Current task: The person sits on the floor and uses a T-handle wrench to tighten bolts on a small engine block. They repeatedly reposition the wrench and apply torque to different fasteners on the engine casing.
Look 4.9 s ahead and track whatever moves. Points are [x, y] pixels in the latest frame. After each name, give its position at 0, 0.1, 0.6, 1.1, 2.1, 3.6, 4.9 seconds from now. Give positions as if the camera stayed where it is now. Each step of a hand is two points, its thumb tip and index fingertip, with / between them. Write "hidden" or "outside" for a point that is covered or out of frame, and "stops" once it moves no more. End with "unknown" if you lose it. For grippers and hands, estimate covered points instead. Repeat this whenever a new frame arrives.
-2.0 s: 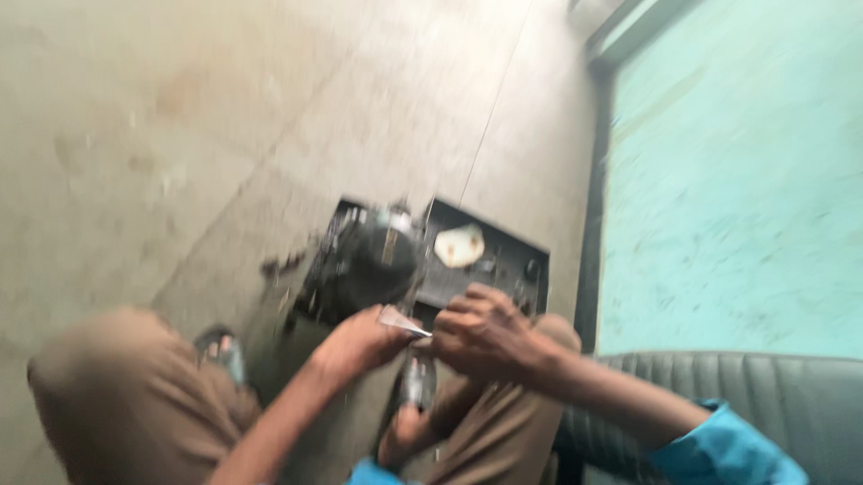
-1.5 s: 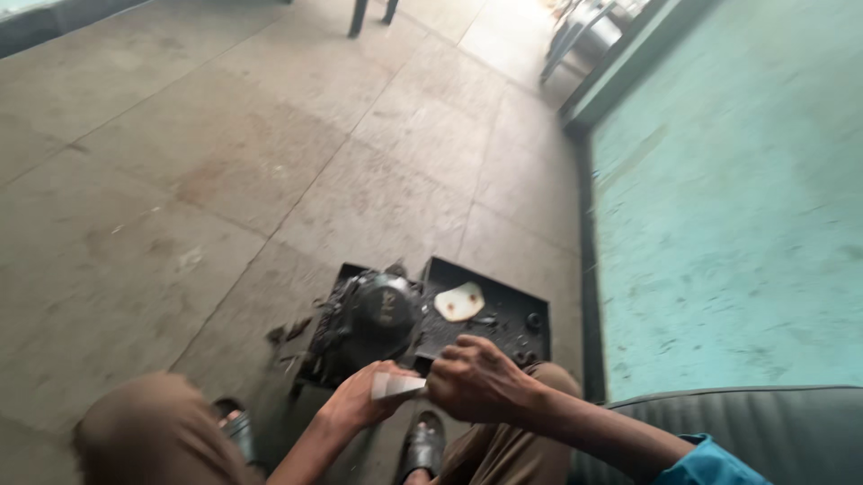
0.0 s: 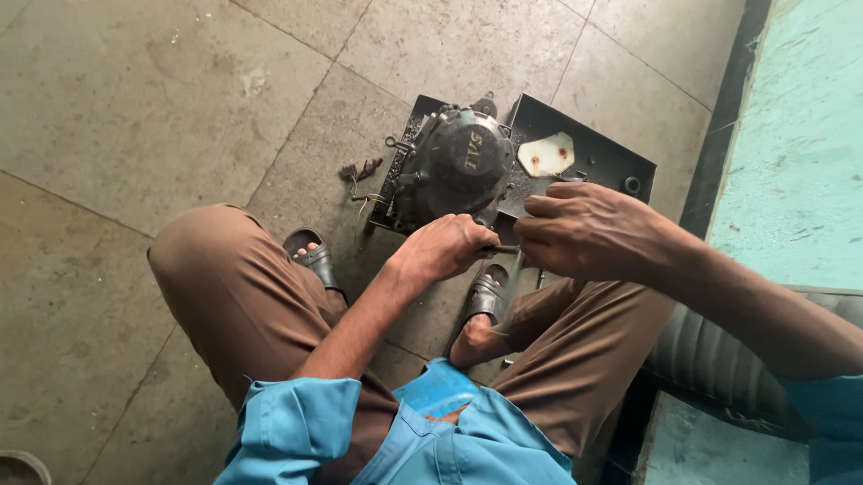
large steel T-handle wrench: [512, 251] [506, 248] [513, 243] [507, 240] [523, 276] [493, 216] [400, 139]
left hand: [485, 251]/[493, 248] [485, 251]/[494, 248] [484, 252]/[494, 247] [484, 246]/[489, 243] [493, 255]/[499, 235] [480, 219]/[470, 201] [434, 323]/[420, 275]
right hand: [533, 256]/[535, 241] [510, 266]/[528, 254] [548, 258]/[518, 247] [522, 241]/[488, 207] [530, 259]/[489, 249] [506, 197]/[492, 178] [416, 186]/[402, 171]

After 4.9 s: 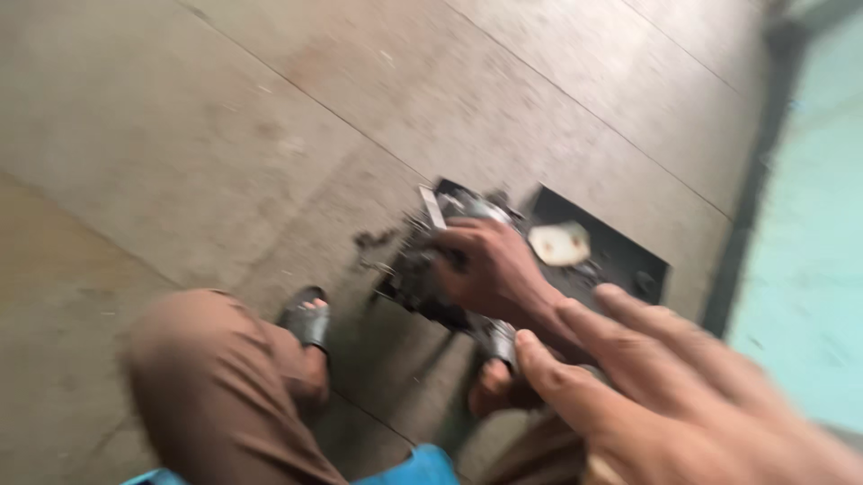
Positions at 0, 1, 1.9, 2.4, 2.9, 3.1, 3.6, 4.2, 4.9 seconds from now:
large steel T-handle wrench: [436, 222] [472, 265] [469, 291] [456, 303] [471, 291] [469, 294] [466, 301] [467, 303] [466, 296]
left hand: [437, 389]/[432, 342] [451, 287]/[456, 276] [440, 298]/[453, 288] [436, 303]/[451, 293] [436, 303]/[444, 300] [428, 298]/[442, 294] [444, 300]/[455, 293] [444, 291]/[455, 283] [440, 287]/[454, 283]
right hand: [442, 263]/[432, 248] [473, 268]/[449, 236] [452, 277]/[484, 284] [440, 277]/[476, 289] [449, 278]/[463, 282] [461, 321]/[452, 289] [463, 302]/[488, 300] [451, 293]/[472, 291] [458, 296]/[453, 285]

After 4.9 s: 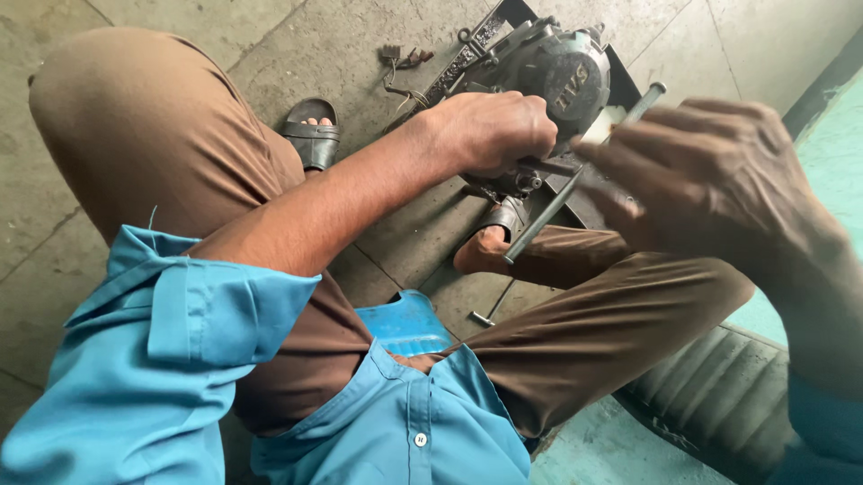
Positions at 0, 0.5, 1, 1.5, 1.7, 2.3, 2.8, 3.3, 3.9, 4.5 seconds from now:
large steel T-handle wrench: [573, 176] [565, 182] [566, 157] [563, 158] [548, 172] [539, 173] [543, 168] [547, 175] [551, 160] [548, 168]
left hand: [517, 154]/[536, 154] [513, 159]/[536, 158] [521, 157]/[533, 155] [512, 151]/[525, 151] [509, 170]/[520, 158] [509, 154]/[509, 163] [515, 151]/[517, 161] [517, 160]/[516, 163] [527, 147]/[529, 148] [525, 155]/[527, 154]
right hand: [598, 179]/[597, 161] [590, 188]/[592, 171] [591, 178]/[611, 155] [622, 163]/[618, 141] [650, 140]/[645, 144] [584, 158]/[581, 148] [580, 160]/[587, 150] [541, 187]/[543, 181] [667, 173]/[673, 153] [563, 176]/[605, 169]

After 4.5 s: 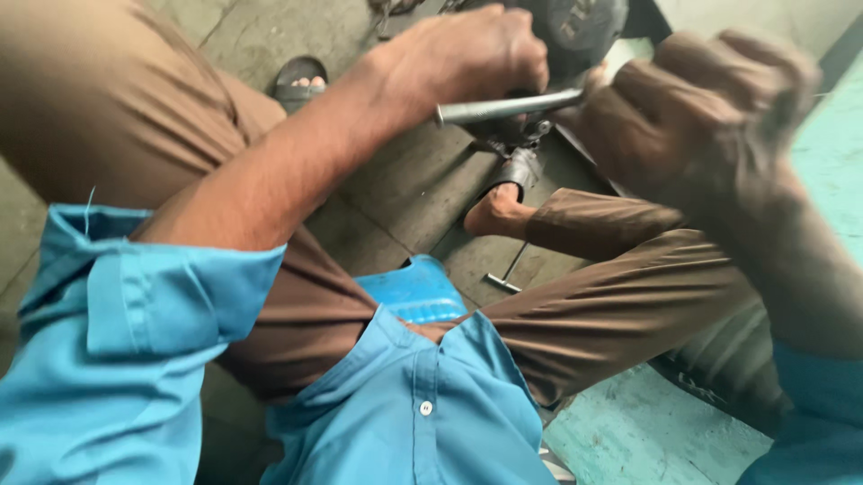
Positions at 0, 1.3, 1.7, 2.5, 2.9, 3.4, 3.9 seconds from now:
large steel T-handle wrench: [546, 102] [586, 130] [575, 150] [573, 131] [571, 144] [572, 129] [566, 135]
left hand: [521, 93]/[523, 91] [517, 132]/[537, 106] [509, 134]/[535, 108] [514, 127]/[534, 113] [516, 131]/[531, 125] [519, 129]/[522, 123] [498, 128]/[515, 125]
right hand: [561, 106]/[610, 93] [570, 122]/[621, 136] [606, 144]/[617, 135] [575, 138]/[613, 129] [611, 156]/[608, 134] [593, 146]/[600, 119] [595, 147]/[587, 103]

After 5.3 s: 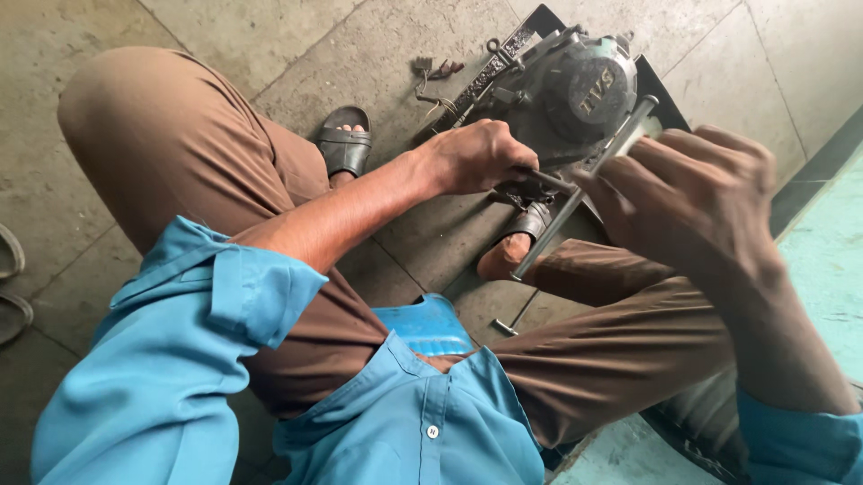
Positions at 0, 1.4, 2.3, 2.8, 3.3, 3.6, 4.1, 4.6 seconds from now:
large steel T-handle wrench: [572, 190] [549, 182] [573, 181] [573, 181] [562, 214] [562, 181] [562, 190] [565, 182]
right hand: [588, 179]/[598, 175] [549, 187]/[588, 212] [591, 196]/[592, 167] [599, 181]/[596, 165] [571, 210]/[597, 200] [568, 175]/[605, 218] [561, 200]/[596, 200] [573, 196]/[594, 172]

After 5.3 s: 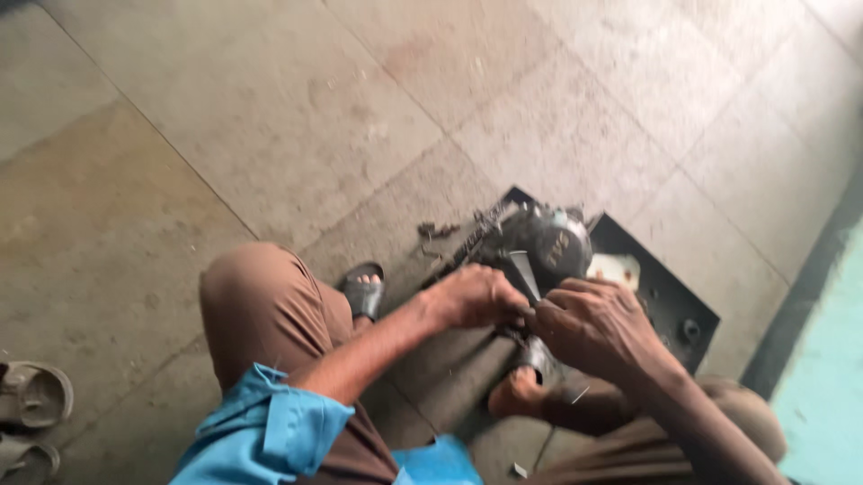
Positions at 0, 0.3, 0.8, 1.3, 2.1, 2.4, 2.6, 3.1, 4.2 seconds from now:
large steel T-handle wrench: [533, 304] [544, 313] [532, 297] [539, 277] [543, 309] [535, 312] [540, 311] [529, 311] [521, 308]
left hand: [519, 318]/[527, 319] [528, 323]/[532, 310] [516, 309]/[520, 304] [512, 315]/[532, 300] [511, 323]/[522, 315] [502, 318]/[522, 312] [512, 322]/[532, 312] [511, 327]/[528, 317] [505, 326]/[519, 316]
right hand: [540, 326]/[554, 323] [566, 320]/[536, 279] [523, 289]/[547, 298] [533, 301]/[551, 296] [572, 314]/[577, 303] [535, 312]/[558, 317] [567, 321]/[556, 294] [559, 317]/[541, 290] [525, 308]/[536, 313]

